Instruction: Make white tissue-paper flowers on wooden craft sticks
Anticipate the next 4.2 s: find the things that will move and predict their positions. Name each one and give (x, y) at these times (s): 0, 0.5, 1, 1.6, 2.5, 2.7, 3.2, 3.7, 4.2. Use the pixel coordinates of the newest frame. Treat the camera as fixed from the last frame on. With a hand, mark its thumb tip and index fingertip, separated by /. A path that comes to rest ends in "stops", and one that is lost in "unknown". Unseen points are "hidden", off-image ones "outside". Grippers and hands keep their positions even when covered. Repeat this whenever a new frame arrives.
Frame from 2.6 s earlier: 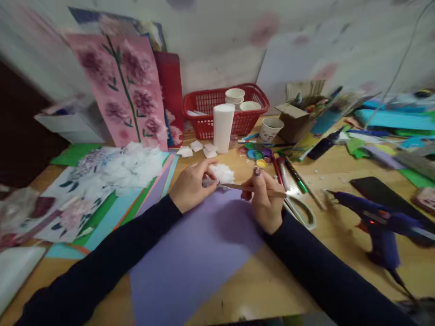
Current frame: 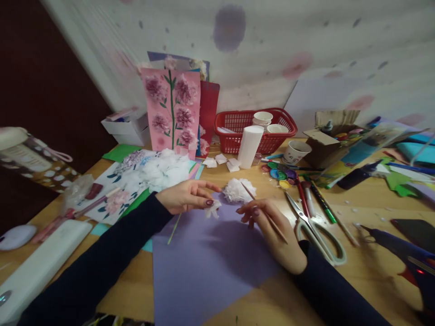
wooden craft stick: (264, 212) (265, 227) (264, 226) (241, 232) (263, 231) (266, 230) (266, 232) (265, 230) (276, 214)
small white tissue square: (213, 209) (230, 217) (232, 218) (216, 202) (222, 220) (223, 219) (223, 223) (224, 224) (222, 215)
left hand: (216, 206)/(220, 192) (227, 219)/(229, 201) (225, 220)/(226, 202) (211, 206)/(211, 190) (223, 217)/(228, 208) (224, 225)/(226, 208) (224, 229)/(228, 214) (226, 224)/(229, 212) (225, 219)/(222, 212)
right hand: (255, 210)/(245, 212) (244, 228)/(253, 230) (242, 228)/(252, 229) (239, 245)/(233, 245) (275, 210)/(251, 227) (283, 209)/(257, 224) (280, 207)/(261, 230) (280, 208)/(259, 229) (290, 195)/(269, 213)

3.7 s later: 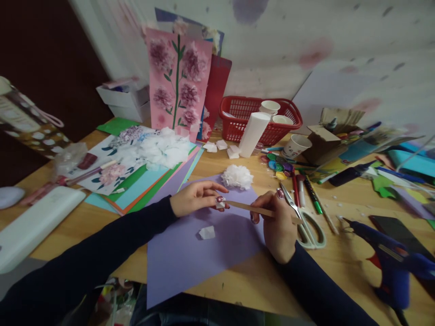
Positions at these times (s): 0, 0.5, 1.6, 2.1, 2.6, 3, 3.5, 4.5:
wooden craft stick: (261, 211) (272, 198) (272, 196) (273, 196) (282, 202) (272, 196) (274, 197) (277, 200)
small white tissue square: (222, 203) (219, 196) (238, 182) (240, 183) hidden hidden hidden hidden
left hand: (223, 203)/(227, 193) (222, 199)/(220, 193) (240, 180)/(245, 174) (238, 179)/(245, 174) (220, 200)/(218, 194) (212, 224)/(209, 224) stops
right hand: (278, 192)/(254, 209) (290, 181)/(265, 197) (280, 182)/(262, 195) (286, 181)/(265, 194) (302, 180)/(280, 202) (290, 179)/(268, 194) (294, 183)/(269, 196) (297, 186)/(271, 199)

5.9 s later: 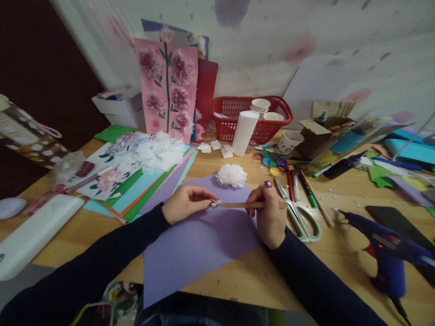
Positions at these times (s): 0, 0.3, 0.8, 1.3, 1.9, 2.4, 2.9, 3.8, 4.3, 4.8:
wooden craft stick: (249, 205) (251, 201) (265, 195) (263, 196) (256, 194) (251, 192) (249, 191) (244, 191) (251, 197) (246, 193)
small white tissue square: (214, 204) (216, 201) (219, 187) hidden hidden hidden hidden hidden hidden hidden
left hand: (212, 206)/(216, 200) (216, 204)/(217, 199) (213, 190)/(214, 187) (229, 186)/(229, 188) (220, 185)/(231, 183) (218, 185)/(221, 173) (220, 197)/(216, 176) (221, 197)/(216, 177) (220, 197)/(215, 177) (220, 196)/(224, 184)
right hand: (267, 182)/(249, 205) (269, 181)/(251, 201) (280, 178)/(260, 195) (277, 182)/(257, 197) (259, 185)/(248, 196) (253, 184)/(246, 196) (252, 181)/(245, 193) (240, 186)/(239, 196) (257, 189)/(248, 200) (249, 185)/(246, 198)

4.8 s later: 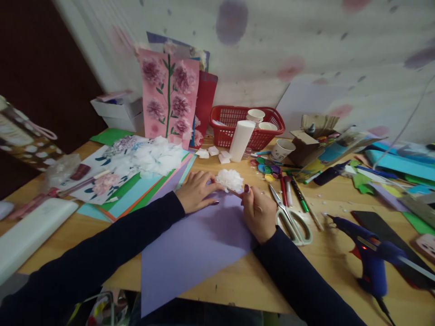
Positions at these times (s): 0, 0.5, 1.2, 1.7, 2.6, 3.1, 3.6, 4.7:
wooden craft stick: (243, 197) (245, 199) (253, 203) (246, 198) (240, 196) (250, 201) (251, 201) (246, 199)
left hand: (218, 201)/(222, 189) (217, 200)/(222, 187) (217, 199)/(221, 185) (211, 194)/(222, 187) (211, 193)/(223, 186) (207, 186)/(217, 183) (156, 142)/(160, 137) (209, 193)/(209, 177)
right hand: (246, 190)/(243, 203) (248, 192)/(244, 203) (261, 194)/(249, 206) (250, 189)/(243, 200) (242, 187)/(240, 201) (258, 190)/(246, 201) (258, 189)/(247, 202) (257, 184)/(244, 199)

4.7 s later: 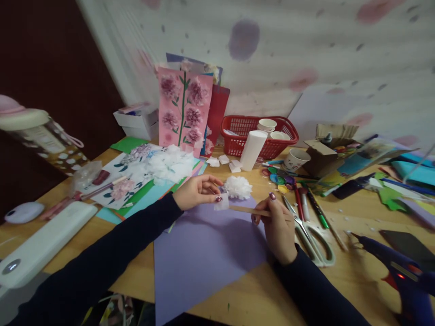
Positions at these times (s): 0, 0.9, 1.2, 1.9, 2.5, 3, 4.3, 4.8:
wooden craft stick: (260, 212) (261, 211) (260, 213) (268, 209) (266, 205) (263, 208) (262, 204) (259, 202)
small white tissue square: (222, 203) (223, 202) (224, 206) (221, 200) (240, 195) (239, 196) hidden hidden
left hand: (222, 203)/(221, 187) (222, 207)/(225, 191) (224, 208)/(226, 192) (219, 204)/(222, 188) (236, 193)/(242, 179) (238, 192)/(243, 179) (227, 207)/(229, 178) (228, 209)/(228, 169)
right hand: (271, 196)/(257, 211) (278, 194)/(264, 210) (273, 196)/(261, 211) (280, 195)/(265, 210) (274, 195)/(263, 208) (270, 197)/(260, 210) (269, 194)/(260, 208) (266, 194)/(257, 207)

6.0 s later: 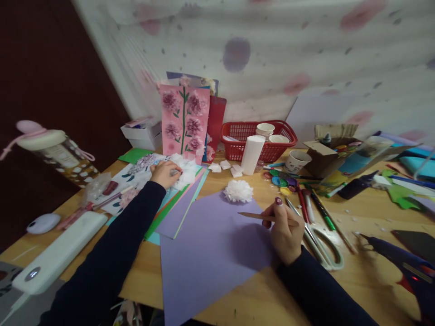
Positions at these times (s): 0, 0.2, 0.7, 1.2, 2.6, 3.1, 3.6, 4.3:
wooden craft stick: (267, 218) (269, 214) (263, 214) (259, 215) (267, 209) (266, 205) (272, 207) (260, 206)
small white tissue square: (178, 175) (192, 170) (227, 209) (229, 212) (229, 207) (236, 202) (242, 200) hidden
left hand: (180, 173)/(181, 174) (193, 173)/(189, 174) (226, 212)/(227, 207) (231, 214)/(230, 207) (231, 212)/(231, 205) (233, 204)/(235, 203) (238, 198)/(240, 198) (227, 216)/(223, 182)
right hand: (277, 201)/(263, 219) (281, 198)/(266, 216) (274, 197)/(262, 214) (269, 198)/(261, 214) (286, 194)/(273, 209) (274, 192)/(266, 204) (286, 193)/(271, 206) (264, 196)/(257, 209)

